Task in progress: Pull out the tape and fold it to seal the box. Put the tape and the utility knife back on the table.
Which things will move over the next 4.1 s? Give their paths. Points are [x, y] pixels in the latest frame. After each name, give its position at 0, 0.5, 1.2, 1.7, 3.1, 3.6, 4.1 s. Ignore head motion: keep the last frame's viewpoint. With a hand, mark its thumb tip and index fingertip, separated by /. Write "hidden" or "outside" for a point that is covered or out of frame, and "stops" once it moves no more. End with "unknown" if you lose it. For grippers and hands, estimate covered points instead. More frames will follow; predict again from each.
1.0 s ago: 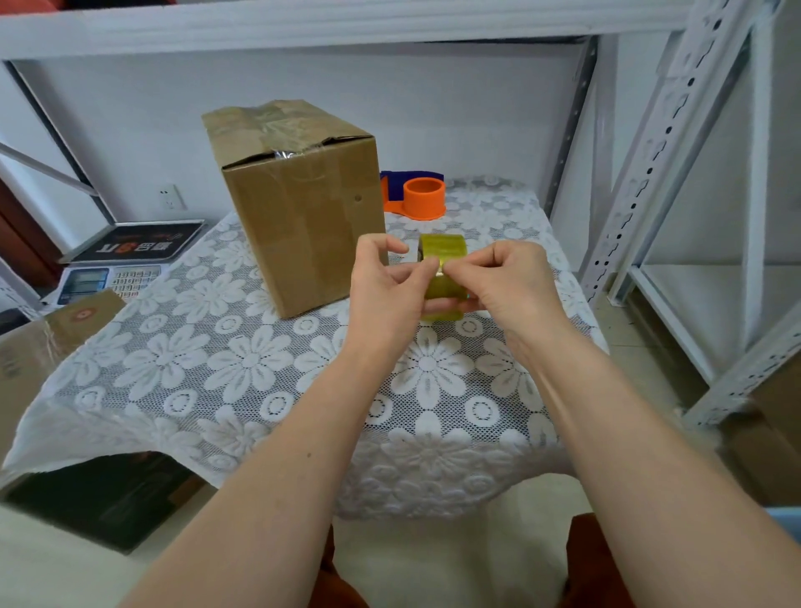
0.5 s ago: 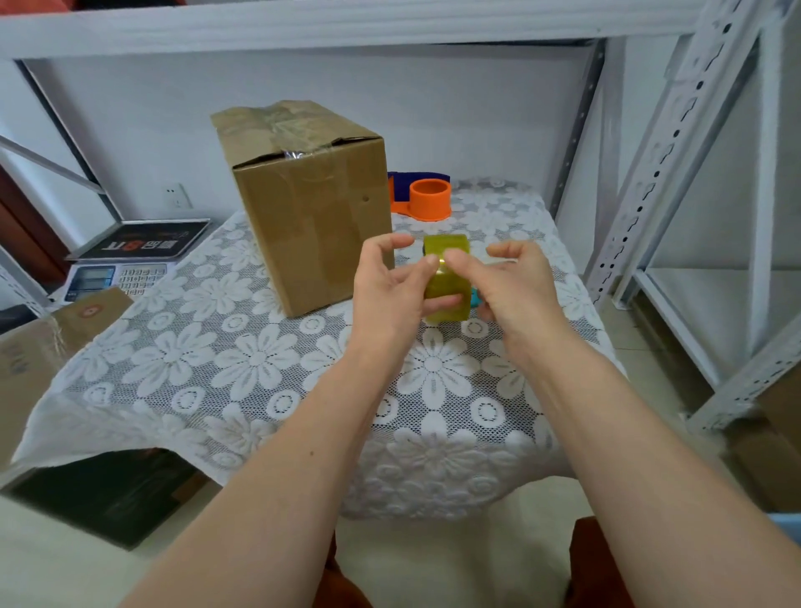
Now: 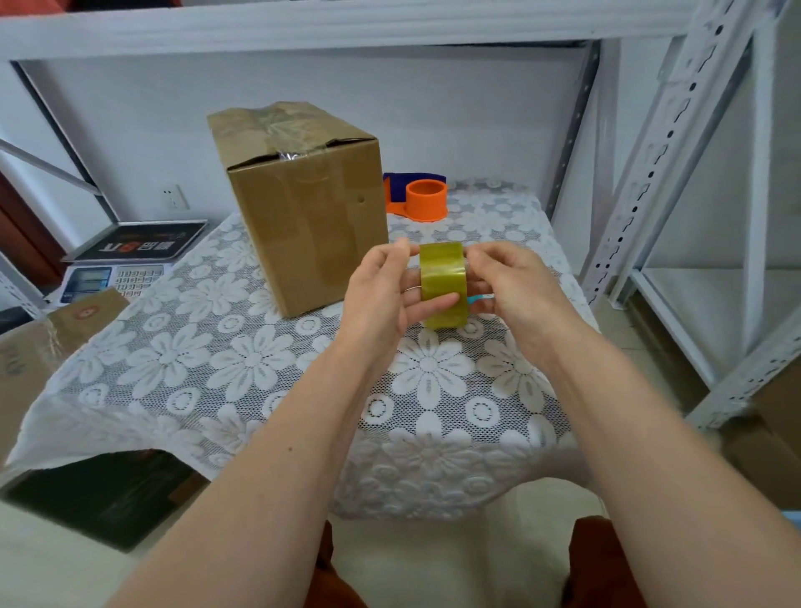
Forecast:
yellow tape roll: [443, 285] [442, 284] [446, 264] [503, 245] [506, 194] stops
small teal utility knife: [473, 300] [473, 300] [473, 300] [473, 300] [459, 301] [454, 206] [453, 206]
left hand: [414, 244]/[424, 251] [439, 267]/[425, 252] [438, 293]/[448, 256] [422, 284]/[429, 253] [412, 265]/[423, 244] [428, 246]/[431, 219] [424, 245]/[416, 217]
right hand: [469, 254]/[455, 251] [445, 271]/[446, 247] [457, 281]/[474, 234] [511, 247]/[504, 236] [441, 311]/[440, 289] [453, 220]/[460, 214] [461, 216]/[460, 198]

